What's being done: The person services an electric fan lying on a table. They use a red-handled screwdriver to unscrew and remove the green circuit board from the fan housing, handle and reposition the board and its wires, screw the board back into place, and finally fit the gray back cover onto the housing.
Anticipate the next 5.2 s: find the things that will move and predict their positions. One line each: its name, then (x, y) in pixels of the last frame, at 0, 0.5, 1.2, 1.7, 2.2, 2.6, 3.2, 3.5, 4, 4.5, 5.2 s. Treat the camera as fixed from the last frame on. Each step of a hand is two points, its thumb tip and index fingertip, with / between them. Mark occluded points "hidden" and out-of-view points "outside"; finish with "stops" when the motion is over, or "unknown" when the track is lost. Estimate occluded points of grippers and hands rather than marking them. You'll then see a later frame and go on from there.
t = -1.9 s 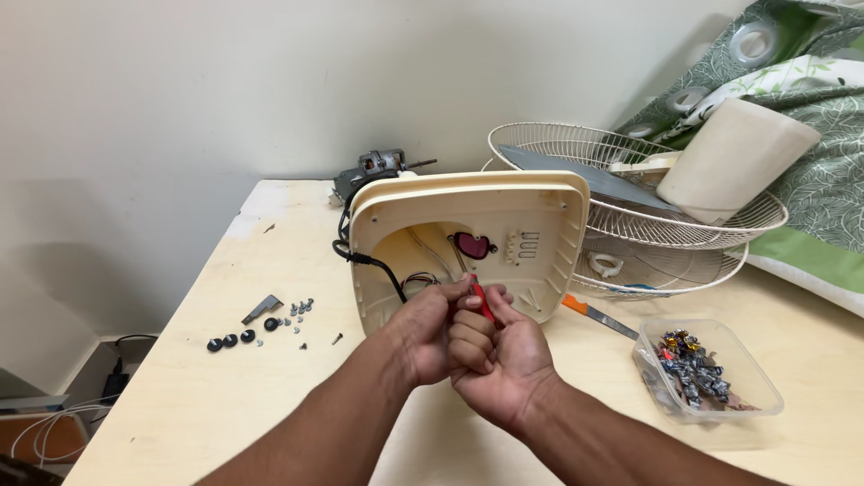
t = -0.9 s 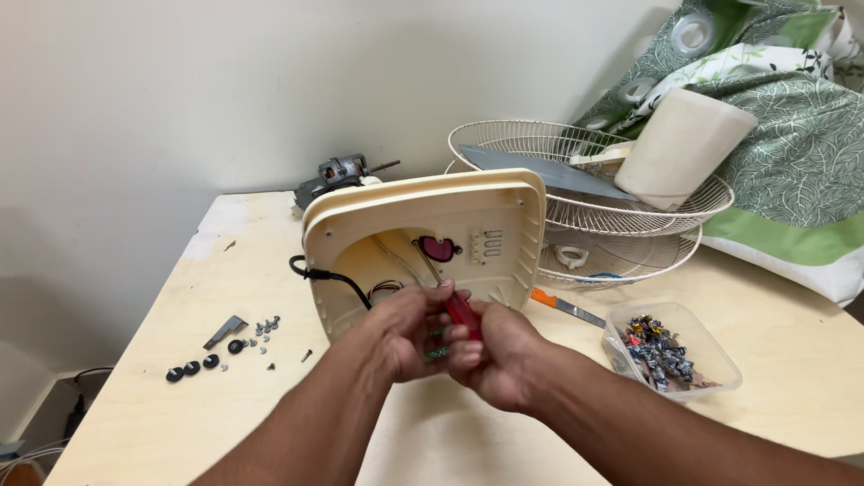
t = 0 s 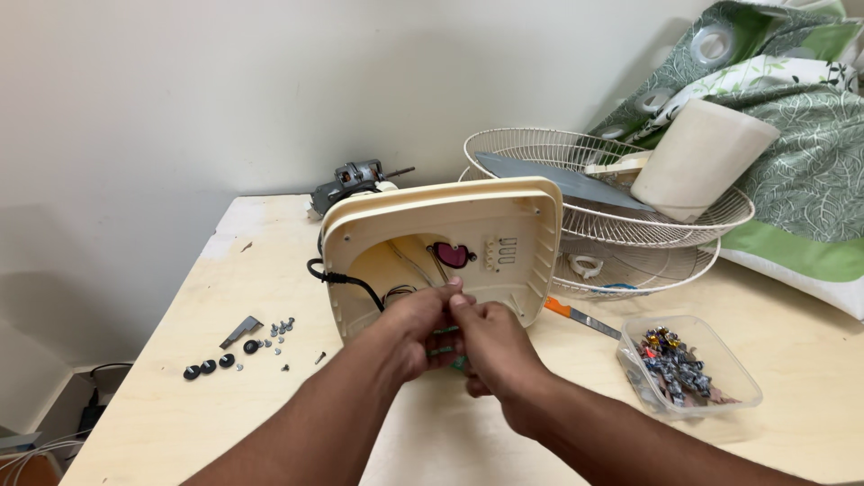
red-handled screwdriver: (447, 283) (440, 274) (417, 262) (422, 266) (406, 316) (308, 362) (226, 359) (311, 344) (397, 363) (376, 311) (296, 253)
green circuit board: (452, 352) (452, 352) (452, 352) (452, 352) (452, 352) (452, 352) (452, 352) (452, 352) (452, 352) (350, 331) (172, 317)
cream fan housing: (440, 259) (437, 249) (425, 242) (427, 240) (440, 254) stops
left hand: (458, 279)/(469, 305) (367, 229)/(366, 150) (338, 226)/(328, 135) (340, 231)/(332, 131) (271, 267)/(237, 170) (96, 395)/(73, 371) (52, 379)/(58, 358) (119, 359)/(119, 358) (215, 358)/(214, 359) (240, 303)/(252, 312) (134, 272)/(179, 281)
right hand: (465, 299)/(458, 331) (454, 271)/(438, 301) (423, 253)/(408, 274) (434, 250)/(414, 276) (407, 296)/(394, 323) (292, 352)/(301, 367) (211, 355)/(222, 370) (294, 345)/(305, 357) (373, 362)/(386, 377) (311, 285)/(320, 327) (176, 238)/(222, 253)

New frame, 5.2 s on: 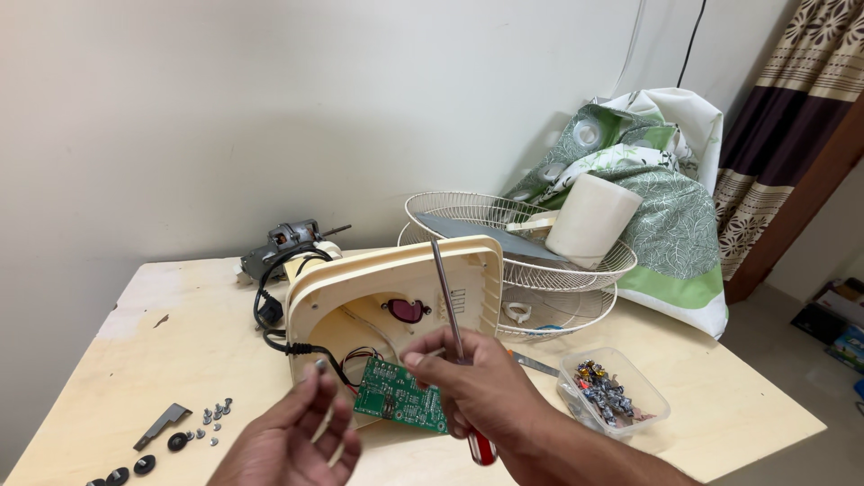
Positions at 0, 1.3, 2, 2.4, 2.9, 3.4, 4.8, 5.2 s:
red-handled screwdriver: (462, 362) (536, 328) (569, 323) (583, 339) (560, 324) (551, 335) (529, 312) (534, 317)
green circuit board: (404, 397) (487, 327) (505, 324) (507, 342) (510, 355) (513, 356) (497, 362) (494, 363)
small silver screw: (320, 364) hidden hidden (555, 344) hidden hidden hidden hidden
left hand: (306, 373)/(322, 375) (482, 318)/(443, 300) (494, 305)/(471, 329) (487, 324)/(463, 331) (481, 335)/(475, 324) (479, 333)/(474, 321) (466, 332)/(468, 318) (463, 333)/(464, 320)
right hand: (409, 359)/(411, 362) (517, 324)/(517, 337) (547, 316)/(539, 327) (558, 334)/(550, 342) (539, 322)/(532, 329) (533, 341)/(531, 344) (513, 315)/(505, 318) (513, 320)/(503, 320)

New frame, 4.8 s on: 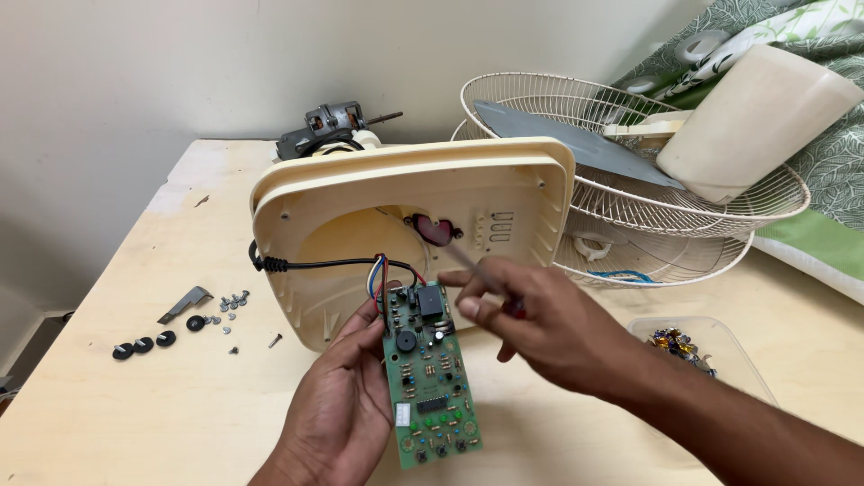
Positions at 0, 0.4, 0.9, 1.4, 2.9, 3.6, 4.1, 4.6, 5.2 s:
red-handled screwdriver: (508, 300) (508, 317) (459, 407) (490, 425) (484, 349) (498, 355) (513, 409) outside outside
green circuit board: (429, 377) (419, 380) (404, 393) (397, 410) (409, 398) (389, 433) (392, 451) (423, 407) (456, 306)
left hand: (375, 318)/(398, 288) (366, 320)/(390, 291) (346, 333)/(372, 304) (339, 338)/(374, 307) (352, 335)/(377, 303) (321, 358)/(369, 331) (314, 368)/(364, 341) (318, 367)/(364, 339) (377, 299)/(382, 300)
right hand: (465, 305)/(463, 301) (452, 319)/(451, 306) (414, 419)/(392, 355) (446, 437)/(414, 350) (433, 361)/(420, 322) (425, 349)/(426, 345) (441, 402)/(447, 398) outside outside

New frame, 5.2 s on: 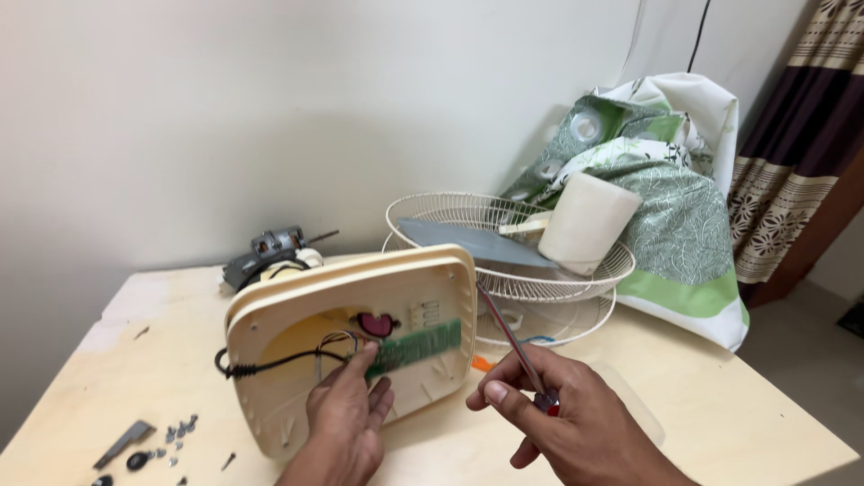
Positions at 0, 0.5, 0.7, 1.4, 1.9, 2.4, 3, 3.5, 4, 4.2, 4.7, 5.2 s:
red-handled screwdriver: (543, 396) (658, 310) (611, 315) (380, 312) (356, 312) (378, 342) (389, 362) (389, 361) (391, 363) (387, 362) (341, 313) (339, 313)
green circuit board: (413, 348) (470, 295) (454, 298) (335, 312) (320, 308) (328, 310) (326, 324) (329, 313) (328, 318) (331, 320) (307, 319) (301, 317)
small silver screw: hidden hidden (566, 319) hidden hidden hidden (350, 339) (350, 340) (351, 342) (348, 345) hidden hidden
left hand: (370, 348)/(368, 355) (438, 288)/(429, 308) (419, 285)/(409, 307) (303, 301)/(301, 318) (296, 295)/(295, 309) (293, 302)/(294, 313) (289, 319)/(293, 333) (284, 309)/(289, 322) (286, 312)/(289, 328) (287, 311)/(289, 326) (281, 306)/(275, 327) (273, 304)/(274, 322)
right hand: (485, 382)/(486, 388) (617, 313)/(605, 314) (572, 319)/(566, 317) (346, 313)/(353, 311) (320, 306)/(330, 309) (339, 326)/(348, 331) (348, 341)/(360, 346) (347, 341)/(360, 347) (350, 344)/(361, 350) (346, 346)/(357, 352) (305, 312)/(316, 318) (300, 311)/(309, 316)

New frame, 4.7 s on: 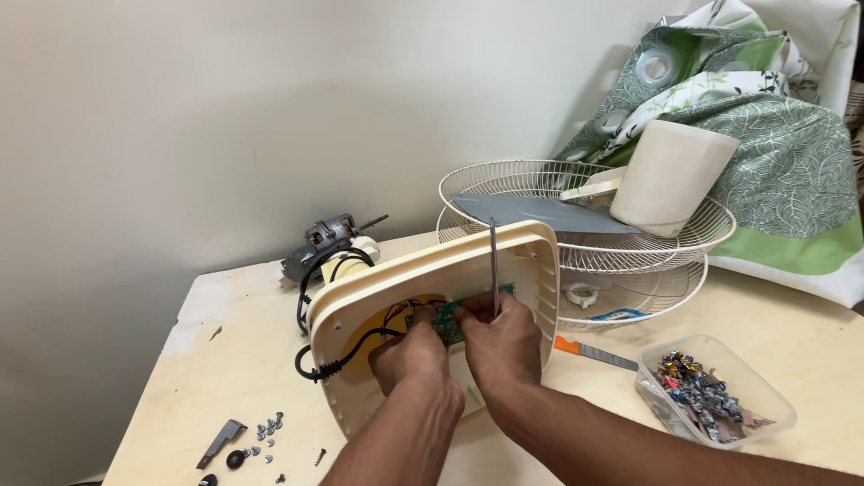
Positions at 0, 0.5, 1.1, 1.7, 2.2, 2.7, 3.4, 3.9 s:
red-handled screwdriver: (495, 308) (491, 308) (494, 324) (495, 352) (494, 348) (495, 346) (493, 341) (493, 338)
green circuit board: (456, 316) (450, 315) (455, 332) (460, 342) (463, 342) (461, 342) (464, 338) (466, 336)
left hand: (427, 305)/(419, 325) (422, 303)/(418, 321) (425, 321)/(415, 338) (427, 332)/(420, 354) stops
right hand: (459, 310)/(467, 314) (451, 309)/(458, 312) (454, 326)/(461, 326) (453, 345)/(460, 342) (456, 339)/(462, 348) (460, 334)/(460, 345) (460, 329)/(460, 340) (449, 330)/(455, 337)

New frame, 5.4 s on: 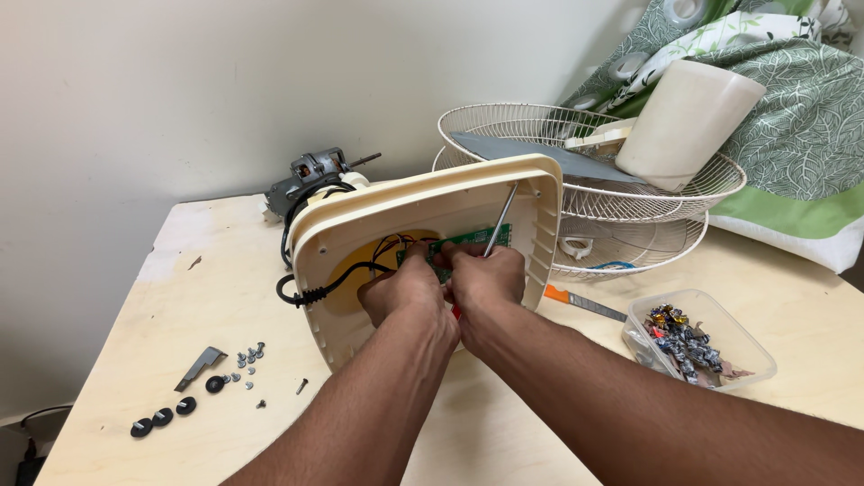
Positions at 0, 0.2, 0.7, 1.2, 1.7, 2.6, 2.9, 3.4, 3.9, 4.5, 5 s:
red-handled screwdriver: (486, 255) (482, 257) (488, 255) (484, 254) (483, 257) (484, 262) (480, 268) (484, 260) (492, 259) (502, 263) (496, 258)
left hand: (423, 240)/(414, 262) (419, 241)/(408, 262) (424, 241)/(415, 262) (420, 242)/(408, 267) (418, 239)/(404, 264) (432, 245)/(429, 243) (433, 247)/(428, 246) (435, 240)/(426, 244) (455, 242)/(448, 241) (455, 246)/(447, 249) (448, 244)/(442, 246)
right hand: (446, 246)/(447, 255) (447, 246)/(444, 259) (456, 243)/(450, 254) (444, 248)/(445, 256) (450, 243)/(449, 252) (453, 243)/(455, 256) (450, 249)/(447, 260) (456, 239)/(454, 253) (462, 242)/(463, 253) (465, 249)/(466, 255) (456, 245)/(458, 259)

